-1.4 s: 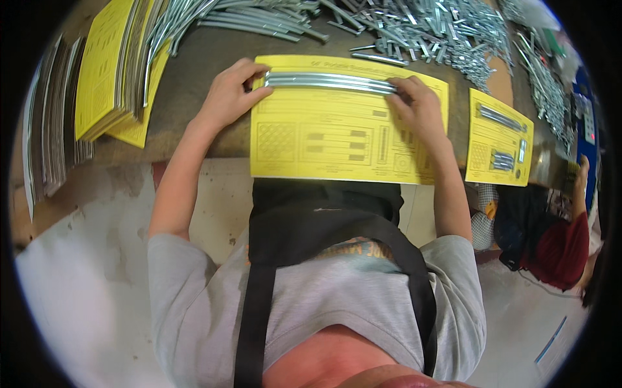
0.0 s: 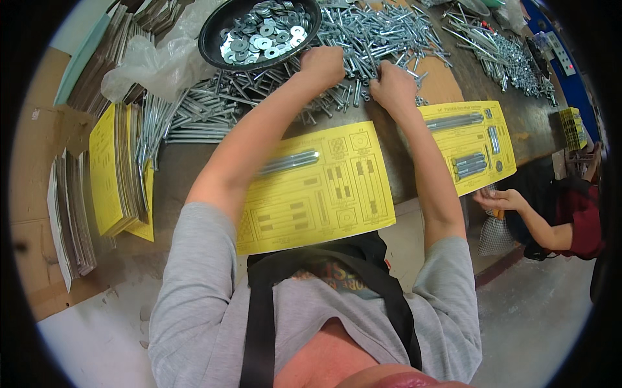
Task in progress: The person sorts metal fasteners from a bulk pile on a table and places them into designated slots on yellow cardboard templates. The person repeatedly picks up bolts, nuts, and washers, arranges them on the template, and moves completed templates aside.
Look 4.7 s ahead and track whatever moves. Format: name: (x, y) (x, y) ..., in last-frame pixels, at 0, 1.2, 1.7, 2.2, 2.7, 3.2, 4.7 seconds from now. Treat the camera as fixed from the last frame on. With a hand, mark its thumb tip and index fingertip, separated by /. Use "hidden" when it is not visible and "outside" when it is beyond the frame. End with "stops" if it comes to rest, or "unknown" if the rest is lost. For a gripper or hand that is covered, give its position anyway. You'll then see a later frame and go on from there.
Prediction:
left hand: (340, 66)/(336, 62) (282, 187)/(285, 175) (281, 203)/(282, 191) (287, 218)/(278, 188) (287, 222)/(268, 185) (285, 231)/(277, 201) (269, 213)/(268, 193)
right hand: (375, 81)/(380, 76) (324, 200)/(320, 191) (356, 96)/(360, 93) (369, 79)/(374, 71) (277, 190)/(272, 184) (324, 219)/(321, 198) (291, 200)/(290, 194)

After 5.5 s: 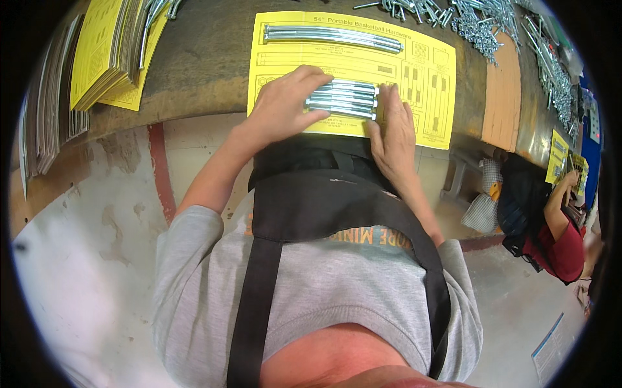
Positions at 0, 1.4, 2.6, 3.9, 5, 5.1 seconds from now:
left hand: (322, 114)/(328, 81) (322, 115)/(326, 78) (244, 51)/(241, 37) (387, 101)/(386, 97) (463, 31)/(455, 22) (472, 20)/(466, 10)
right hand: (368, 123)/(391, 89) (369, 119)/(399, 77) (439, 27)/(444, 30) (392, 125)/(391, 122) (485, 53)/(485, 38) (487, 52)/(487, 41)

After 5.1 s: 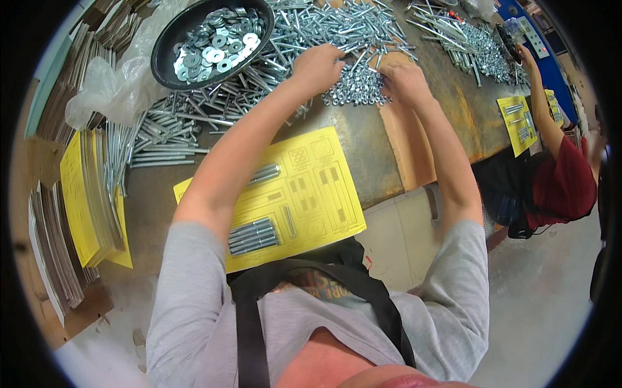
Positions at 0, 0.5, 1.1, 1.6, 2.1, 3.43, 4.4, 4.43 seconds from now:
bunch of short bolts: hidden hidden (327, 188) (305, 191) (313, 193) (306, 195) stops
left hand: (347, 69)/(339, 61) (335, 52)/(337, 51) (305, 190)/(314, 188) (283, 196)/(292, 192) (299, 199)/(305, 184) (308, 206)/(300, 158) (333, 97)/(324, 95) (333, 94)/(324, 93)
right hand: (386, 83)/(382, 71) (377, 55)/(385, 51) (334, 177)/(326, 162) (304, 156)/(305, 147) (326, 194)/(327, 186) (327, 200)/(323, 182) (339, 103)/(341, 99) (339, 104)/(341, 100)

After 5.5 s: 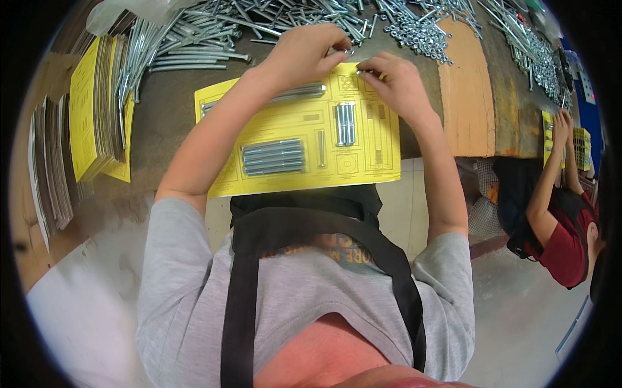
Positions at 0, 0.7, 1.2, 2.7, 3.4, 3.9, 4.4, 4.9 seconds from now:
bunch of long bolts: (290, 94) (290, 94) (290, 94) (290, 94) (290, 94) (290, 94) (290, 94) (253, 106)
bunch of short bolts: (345, 123) (345, 123) (345, 123) (345, 123) (345, 123) (345, 123) (345, 123) (343, 136)
group of small nuts: (356, 64) (350, 82) (350, 81) (346, 84) (346, 84) (346, 84) (346, 84) (347, 97)
flat metal washers: hidden hidden hidden outside (364, 191) (362, 154) (360, 157) (353, 171)
left hand: (345, 58)/(346, 50) (343, 86)/(342, 73) (348, 96)/(339, 75) (281, 69)/(286, 61) (347, 183)/(363, 189) (347, 206)/(358, 216) (209, 153)/(204, 145) (207, 153)/(207, 152)
right hand: (366, 75)/(364, 68) (360, 90)/(359, 77) (361, 89)/(359, 76) outside (357, 206)/(358, 199) (354, 166)/(362, 156) (404, 172)/(407, 165) (403, 181)/(402, 180)

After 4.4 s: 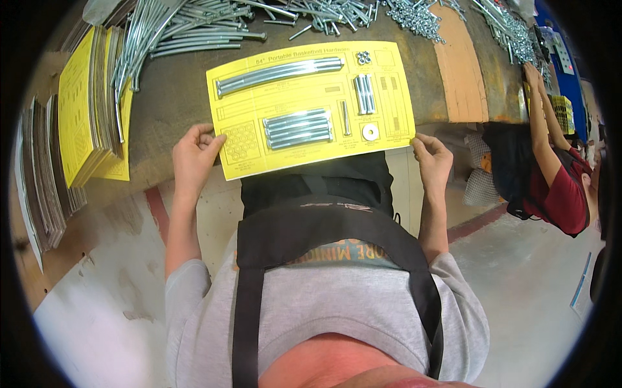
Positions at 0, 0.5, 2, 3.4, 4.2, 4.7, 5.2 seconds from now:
yellow cardboard template: (311, 107) (312, 111) (465, 91) (472, 86) stops
bunch of long bolts: (280, 74) (281, 75) (458, 66) (467, 65) stops
bunch of medium bolts: (297, 129) (296, 133) (473, 109) (480, 107) stops
single thin bolt: (346, 117) (344, 126) (489, 107) hidden hidden hidden hidden
bunch of short bolts: (364, 94) (365, 104) (496, 95) stops
group of small nuts: (363, 57) (367, 67) (493, 72) stops
flat metal washers: (370, 132) (368, 144) (497, 119) stops
bunch of long bolts: hidden hidden hidden (213, 46) (280, 81) (290, 72) (275, 76)
left hand: (219, 137)/(212, 131) (217, 138)/(215, 138) (438, 106)/(433, 104) (181, 60)/(186, 50) (263, 92)/(269, 82) (245, 85)/(238, 69) (235, 97)/(231, 78)
right hand: (414, 141)/(415, 135) (414, 150)/(413, 150) (513, 128)/(517, 122) (260, 35)/(262, 29) (341, 62)/(334, 57) (357, 69)/(354, 55) (334, 77)/(338, 57)

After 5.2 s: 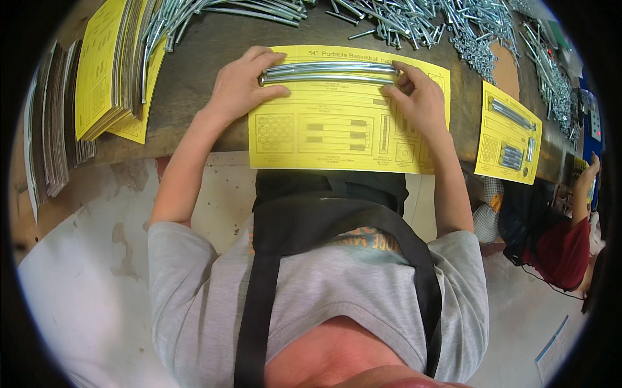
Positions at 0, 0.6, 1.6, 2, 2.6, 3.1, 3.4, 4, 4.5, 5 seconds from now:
bunch of long bolts: (328, 73) (328, 71) (329, 68) (329, 68) (324, 63) (354, 64) stops
bunch of medium bolts: hidden hidden hidden hidden hidden hidden outside (462, 48) (472, 40) (444, 1)
left hand: (280, 83)/(279, 61) (271, 84)/(271, 59) (246, 73)/(236, 59) (254, 69)/(243, 59) (272, 74)/(273, 60) (351, 32)/(352, 17) (402, 7)/outside (402, 4)/(411, 5) (426, 26)/(427, 24) (426, 22)/(428, 13)
right hand: (385, 89)/(394, 69) (391, 84)/(393, 69) (446, 99)/(463, 85) (438, 113)/(451, 96) (376, 76)/(377, 66) (430, 11)/(432, 5) outside (463, 41)/(454, 41) (461, 39)/(456, 42) (434, 5)/(439, 10)

